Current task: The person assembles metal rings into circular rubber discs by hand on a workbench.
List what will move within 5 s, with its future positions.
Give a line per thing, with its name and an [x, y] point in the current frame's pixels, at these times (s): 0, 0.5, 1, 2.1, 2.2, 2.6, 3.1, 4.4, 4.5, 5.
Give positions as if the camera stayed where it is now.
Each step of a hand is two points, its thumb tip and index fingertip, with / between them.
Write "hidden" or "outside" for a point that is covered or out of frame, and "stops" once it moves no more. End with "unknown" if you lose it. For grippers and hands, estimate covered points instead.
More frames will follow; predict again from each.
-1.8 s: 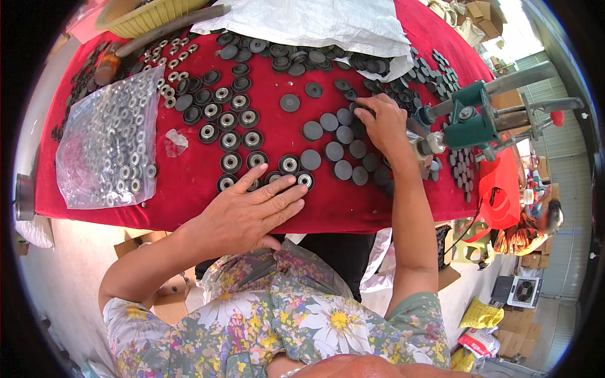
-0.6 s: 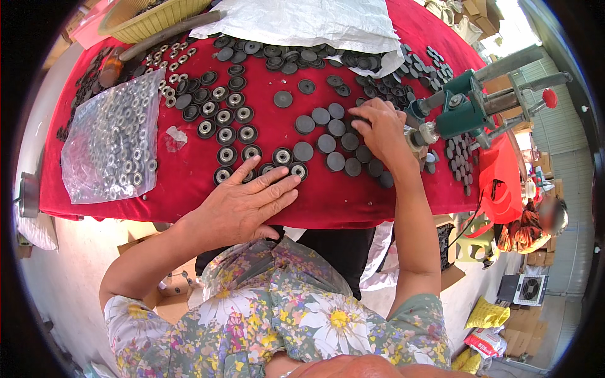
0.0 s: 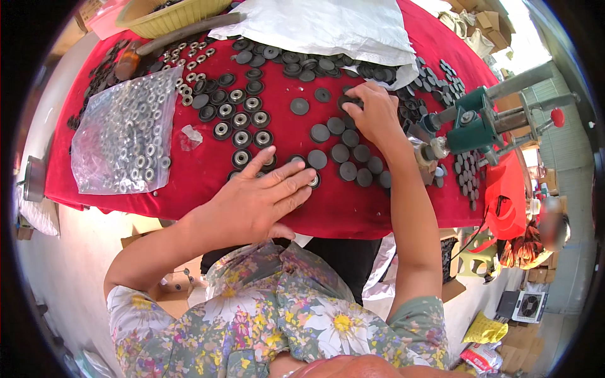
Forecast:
dark grey round cap: [300, 106] [306, 107] [313, 108] [301, 117] [296, 129] [297, 127] [283, 134] hidden hidden [279, 137]
black disc with metal bearing: [263, 138] hidden hidden [269, 137] [270, 137] [280, 138] hidden hidden hidden hidden
dark grey round cap: [352, 102] [305, 107] hidden hidden hidden hidden hidden hidden hidden hidden
left hand: [285, 240]/[305, 191] [282, 120]/[275, 93] [273, 147]/[271, 134] [275, 148]/[275, 130] [268, 147]/[270, 128] [269, 148]/[274, 133] [259, 132]/[264, 119] [268, 152]/[276, 143] [264, 148]/[275, 137] [251, 117]/[261, 108]
right hand: [347, 107]/[350, 97] [302, 114]/[302, 101] [319, 104]/[320, 101] [305, 113]/[301, 105] [300, 124]/[295, 116] [298, 137]/[293, 121] [284, 149]/[279, 128] [298, 158]/[291, 133] [307, 141]/[294, 124] [290, 88]/[293, 77]

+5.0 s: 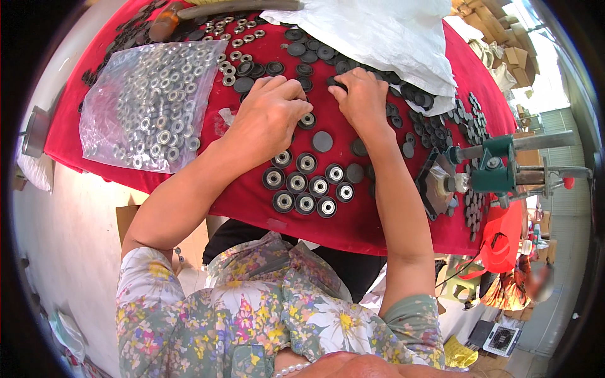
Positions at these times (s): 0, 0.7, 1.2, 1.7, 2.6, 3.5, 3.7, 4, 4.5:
dark grey round cap: hidden hidden hidden hidden [330, 118] [313, 123] stops
left hand: [293, 113]/[306, 107] [294, 123]/[302, 116] [298, 125]/[305, 115] [289, 131]/[293, 115] [311, 124]/[319, 104] [297, 98]/[297, 75] [298, 101]/[298, 80] [295, 133]/[308, 115] [296, 155]/[303, 133]
right hand: [331, 90]/[336, 80] [356, 91]/[358, 86] [364, 95]/[362, 94] [317, 80]/[317, 75] [337, 117]/[337, 121] [309, 134]/[315, 114] [308, 135]/[315, 113] [317, 146]/[322, 116] [302, 158]/[317, 122]

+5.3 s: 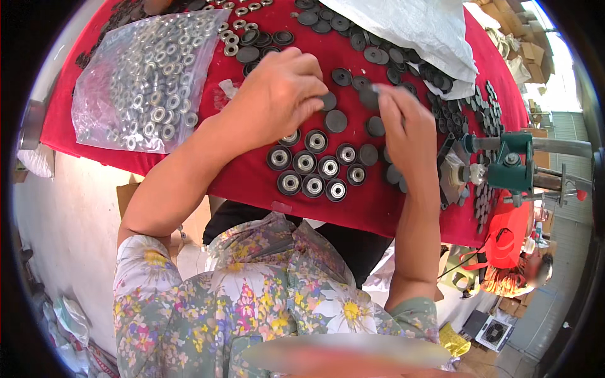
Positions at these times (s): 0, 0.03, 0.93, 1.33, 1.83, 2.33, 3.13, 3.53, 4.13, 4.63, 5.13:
dark grey round cap: [370, 96] [369, 115] [345, 156] [347, 159] [348, 155] [349, 151] [351, 167] [352, 160] [376, 135] stops
left hand: [308, 96]/[313, 83] [313, 107]/[319, 93] [333, 157]/[340, 143] [332, 164]/[344, 149] [325, 167]/[341, 150] [333, 165]/[345, 138] [345, 192]/[341, 156] [348, 188]/[339, 154] [321, 114]/[322, 80] [312, 133]/[320, 100] [318, 132]/[327, 105]
right hand: [377, 98]/[373, 94] [377, 112]/[373, 107] [351, 144]/[353, 140] [353, 176]/[357, 155] [341, 185]/[350, 156] [351, 159]/[358, 143] [347, 174]/[357, 157] [348, 168]/[357, 155] [366, 68]/[371, 56] [333, 45]/[338, 39] [350, 30]/[354, 33]

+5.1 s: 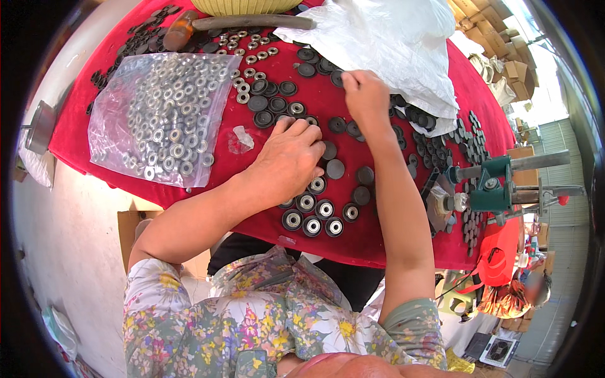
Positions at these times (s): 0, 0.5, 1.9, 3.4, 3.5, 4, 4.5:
left hand: [313, 173]/[321, 149] [318, 176]/[329, 153] [314, 163]/[317, 144] [331, 223]/[344, 209] [331, 222]/[344, 208] [323, 233]/[343, 213] [332, 237]/[336, 209]
right hand: [339, 77]/[343, 80] [352, 122]/[351, 124] [347, 109]/[344, 102] [351, 226]/[352, 219] [354, 223]/[355, 215] [343, 236]/[347, 215] [366, 217]/[362, 201]

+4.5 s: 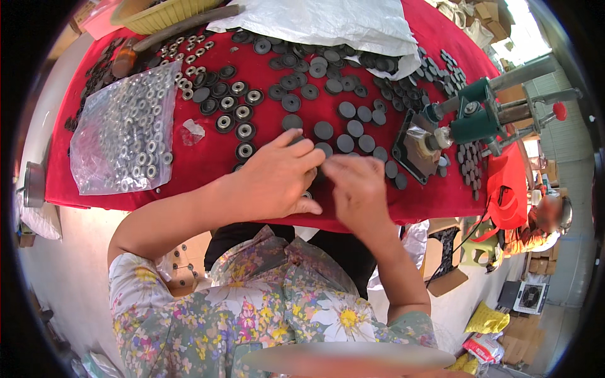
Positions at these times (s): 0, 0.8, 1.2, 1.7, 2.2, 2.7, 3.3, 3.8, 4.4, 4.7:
dark grey round cap: hidden [351, 73] [349, 119] [338, 168] [371, 78] hidden hidden hidden hidden hidden
dark grey round cap: hidden hidden hidden hidden [334, 88] [338, 91] [326, 186] [320, 186] stops
left hand: [308, 205]/[306, 175] [310, 193]/[307, 175] [298, 219]/[308, 201] [307, 209]/[320, 193] [309, 201]/[322, 182] [309, 205]/[317, 187] [300, 160]/[303, 150] [305, 186]/[309, 174] [302, 206]/[307, 192] [299, 208]/[316, 186]
right hand: [339, 176]/[329, 160] [358, 68]/[355, 66] [360, 114]/[353, 109] [344, 163]/[346, 158] [372, 70]/[375, 73] [339, 76]/[345, 71] [333, 183]/[333, 172] [323, 183]/[327, 176] [327, 212]/[325, 183] [324, 211]/[323, 183]

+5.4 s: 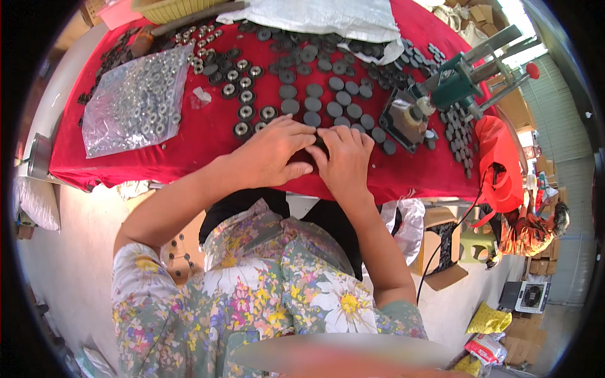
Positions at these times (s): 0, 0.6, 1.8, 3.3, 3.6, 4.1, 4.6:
dark grey round cap: hidden hidden [311, 78] [285, 141] [285, 138] [282, 139] [283, 144]
left hand: [303, 171]/[309, 140] [293, 97]/[291, 74] [302, 93]/[304, 71] [274, 128]/[273, 115] [263, 150]/[264, 130] [264, 162]/[264, 143] [274, 194]/[274, 149]
right hand: [312, 150]/[319, 133] [333, 61]/[334, 58] [320, 72]/[317, 75] [289, 153]/[282, 128] [299, 158]/[293, 131] [292, 165]/[282, 142] [297, 174]/[287, 148]

